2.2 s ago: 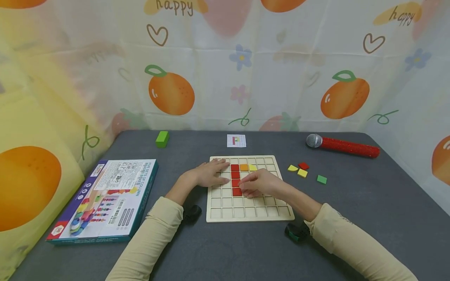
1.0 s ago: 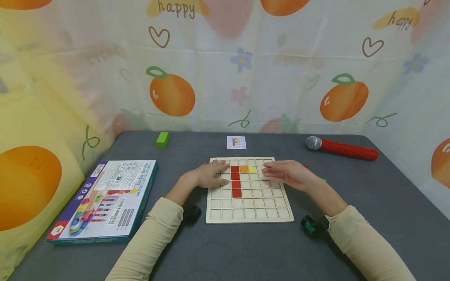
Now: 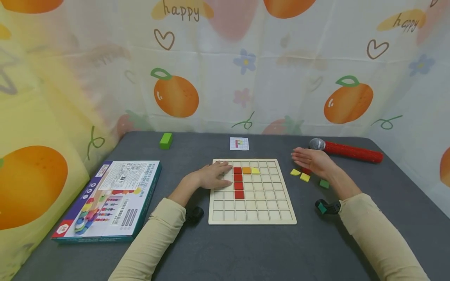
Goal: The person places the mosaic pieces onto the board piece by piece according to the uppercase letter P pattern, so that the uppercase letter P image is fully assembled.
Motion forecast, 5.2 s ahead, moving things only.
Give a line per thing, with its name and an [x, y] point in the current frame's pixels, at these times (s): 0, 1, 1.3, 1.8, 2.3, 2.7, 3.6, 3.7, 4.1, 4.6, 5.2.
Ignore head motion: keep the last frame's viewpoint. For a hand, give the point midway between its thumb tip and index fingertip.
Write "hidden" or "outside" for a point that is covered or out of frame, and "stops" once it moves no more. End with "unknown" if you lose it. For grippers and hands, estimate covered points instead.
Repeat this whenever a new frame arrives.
red square tile: [307, 171] [307, 171] [307, 171] [307, 172] [308, 171] [309, 170] [303, 166] [301, 166] [292, 170] [280, 178] [268, 187]
right hand: [292, 150] [298, 157] [301, 162] [302, 167] [300, 168] [301, 169] [299, 165] [298, 165] [289, 168] [276, 177] [264, 186]

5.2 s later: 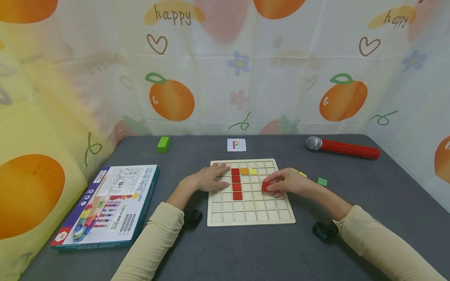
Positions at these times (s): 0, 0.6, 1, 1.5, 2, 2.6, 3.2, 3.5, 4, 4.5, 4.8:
red square tile: [266, 187] [255, 194] [249, 197] [244, 202] [240, 204] stops
right hand: [261, 186] [250, 192] [244, 196] [239, 200] [237, 201] [236, 202] [236, 202] [238, 199] [251, 187] [270, 174] [281, 168]

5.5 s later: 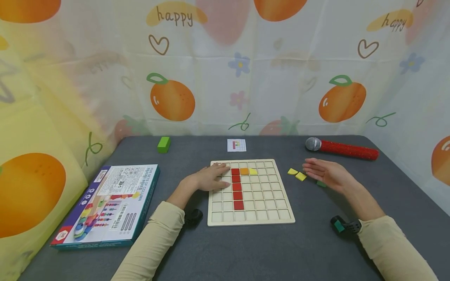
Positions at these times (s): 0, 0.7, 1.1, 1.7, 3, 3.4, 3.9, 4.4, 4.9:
green square tile: [321, 184] [321, 184] [321, 184] [321, 181] [314, 171] [303, 173] [289, 179] [275, 182] [265, 184]
right hand: [304, 160] [313, 163] [313, 170] [312, 177] [308, 172] [297, 174] [285, 179] [271, 181] [261, 182]

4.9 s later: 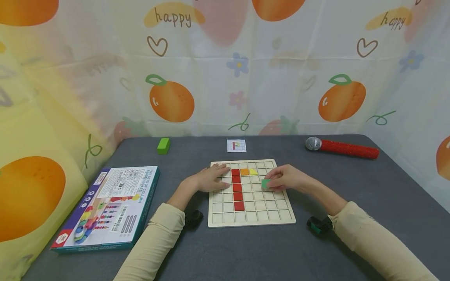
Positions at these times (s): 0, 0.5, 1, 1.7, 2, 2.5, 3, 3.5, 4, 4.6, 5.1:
green square tile: [265, 184] [258, 186] [253, 185] [248, 186] stops
right hand: [261, 182] [253, 183] [248, 183] [244, 183] [244, 182] [245, 179] [258, 164] [282, 148] [289, 147] [285, 159] [285, 168]

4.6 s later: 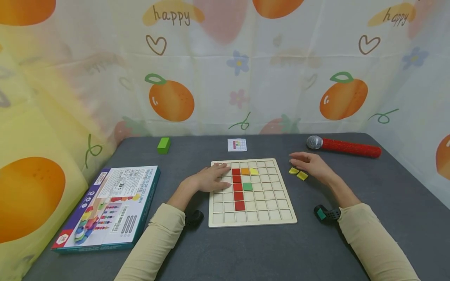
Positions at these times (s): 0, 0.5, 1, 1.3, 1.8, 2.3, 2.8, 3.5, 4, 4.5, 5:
yellow quarter-circle tile: [293, 171] [293, 171] [293, 170] [291, 169] [287, 163] [282, 165] [273, 173] [262, 185] [260, 185] [259, 185] [256, 185]
right hand: [286, 158] [286, 167] [286, 168] [286, 167] [283, 163] [278, 163] [268, 171] [259, 182] [256, 182] stops

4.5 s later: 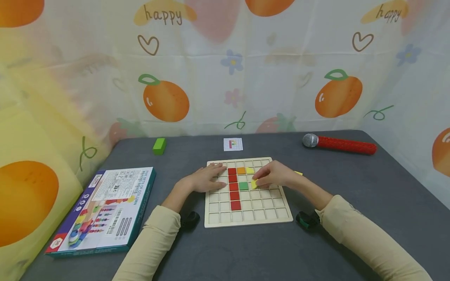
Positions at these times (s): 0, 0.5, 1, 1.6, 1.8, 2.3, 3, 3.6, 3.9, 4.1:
right hand: [251, 181] [249, 181] [249, 179] [257, 170] [264, 164] [283, 155] [288, 164] [288, 173] stops

